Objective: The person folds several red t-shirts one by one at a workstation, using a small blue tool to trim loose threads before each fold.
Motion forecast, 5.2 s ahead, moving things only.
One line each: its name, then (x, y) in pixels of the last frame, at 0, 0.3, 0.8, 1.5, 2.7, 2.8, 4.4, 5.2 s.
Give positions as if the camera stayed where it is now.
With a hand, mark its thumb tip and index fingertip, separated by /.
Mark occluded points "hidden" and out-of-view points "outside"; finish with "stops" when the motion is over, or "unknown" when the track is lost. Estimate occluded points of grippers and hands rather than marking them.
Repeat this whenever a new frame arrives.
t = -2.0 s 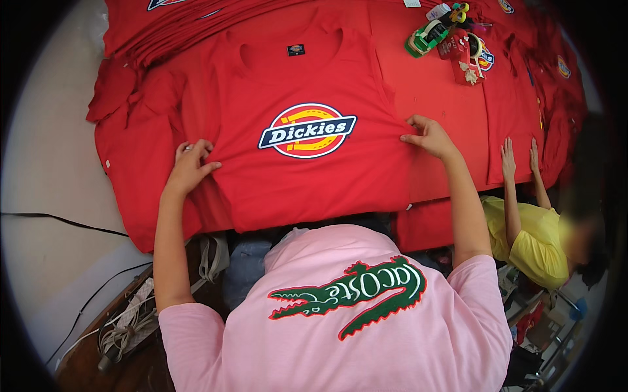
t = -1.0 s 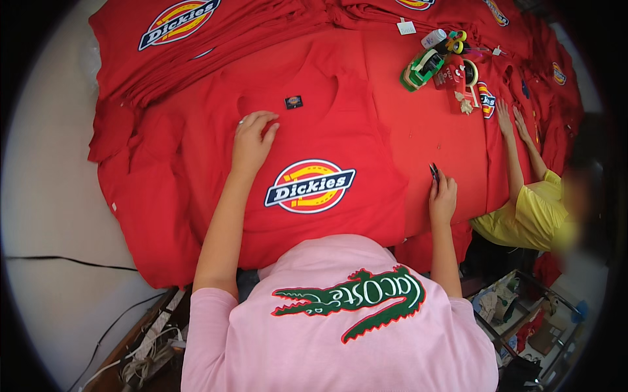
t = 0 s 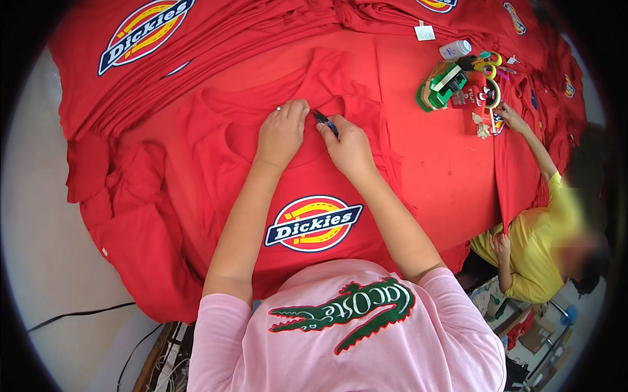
red tank top with Dickies logo: (306, 206) (308, 205) (315, 203) (314, 204) (316, 254) (323, 266) (307, 221) outside
small blue thread snips: (327, 122) (324, 122) (372, 91) (360, 98) (404, 205) (404, 223) hidden hidden
left hand: (306, 111)/(302, 109) (304, 110)/(300, 108) (346, 86)/(341, 84) (340, 71)/(338, 70) (358, 229)/(356, 211) (357, 236)/(354, 219) (229, 246)/(219, 236) outside
right hand: (322, 126)/(329, 126) (321, 124)/(328, 128) (368, 93)/(365, 100) (359, 97)/(357, 103) (385, 217)/(384, 205) (388, 235)/(392, 220) (398, 184)/(402, 169) (540, 318)/(548, 324)

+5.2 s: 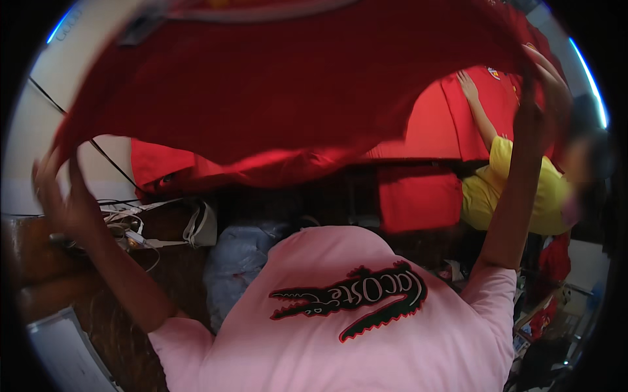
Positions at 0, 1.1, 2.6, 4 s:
red tank top with Dickies logo: (294, 69) (278, 62) (289, 115) (285, 104)
left hand: (102, 153)/(83, 143) (132, 95)/(131, 85) (222, 102)/(216, 104) (220, 76)/(232, 78)
right hand: (497, 68)/(504, 58) (448, 16)/outside (351, 67)/(353, 71) (328, 43)/(322, 40)

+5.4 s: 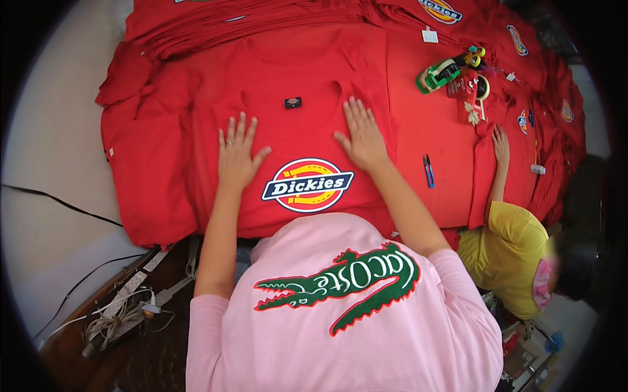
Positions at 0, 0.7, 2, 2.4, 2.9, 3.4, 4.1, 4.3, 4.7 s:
red tank top with Dickies logo: (302, 162) (303, 160) (304, 157) (302, 156) (303, 161) (316, 188) outside outside outside
left hand: (268, 147)/(254, 117) (269, 187)/(251, 161) (259, 191)/(244, 166) (226, 213)/(216, 213) (225, 220)/(223, 218) (195, 229)/(199, 219) unknown
right hand: (336, 131)/(345, 102) (336, 116)/(334, 108) (394, 208)/(400, 199) (395, 207)/(394, 199) (392, 204)/(390, 199) (441, 212)/(433, 205) unknown

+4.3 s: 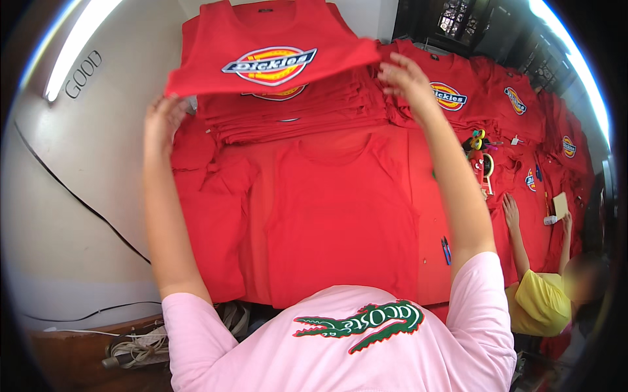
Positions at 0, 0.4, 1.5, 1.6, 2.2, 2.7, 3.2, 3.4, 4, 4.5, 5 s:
red tank top with Dickies logo: (270, 51) (279, 78) stops
plain red tank top: (339, 220) (339, 220) (344, 228) (345, 231) (364, 333) (381, 343) (337, 355) (369, 370) (388, 386) (353, 257) (357, 264)
left hand: (172, 98)/(172, 96) (275, 123)/(271, 121) (277, 260)/(267, 247) (296, 251)/(287, 232) (335, 317)/(332, 298) (348, 319)/(358, 308) (311, 382)/(326, 367) outside/(336, 379) outside/(291, 386) (289, 232)/(287, 228) (286, 288)/(282, 278)
right hand: (388, 70)/(390, 59) (391, 233)/(391, 216) (407, 207)/(413, 204) (385, 223)/(391, 221) outside outside/(442, 385) (406, 359)/(393, 348) (430, 362)/(429, 327) (487, 379)/(491, 362) (426, 228)/(429, 216) (431, 279)/(434, 269)

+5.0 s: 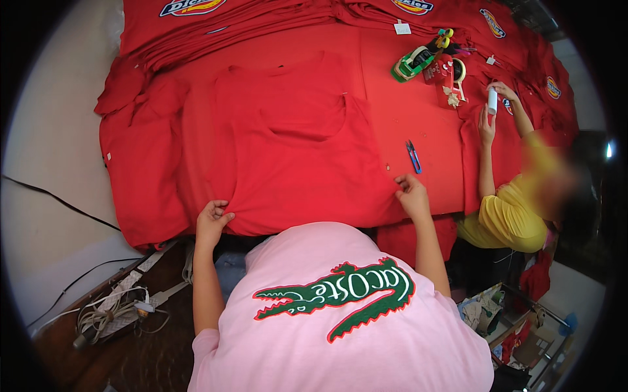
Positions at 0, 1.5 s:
small blue thread snips: (413, 157) (398, 101)
plain red tank top: (309, 176) (301, 165)
left hand: (234, 215)/(228, 204) (192, 101)/(246, 102)
right hand: (397, 190)/(400, 179) (399, 91)/(399, 93)

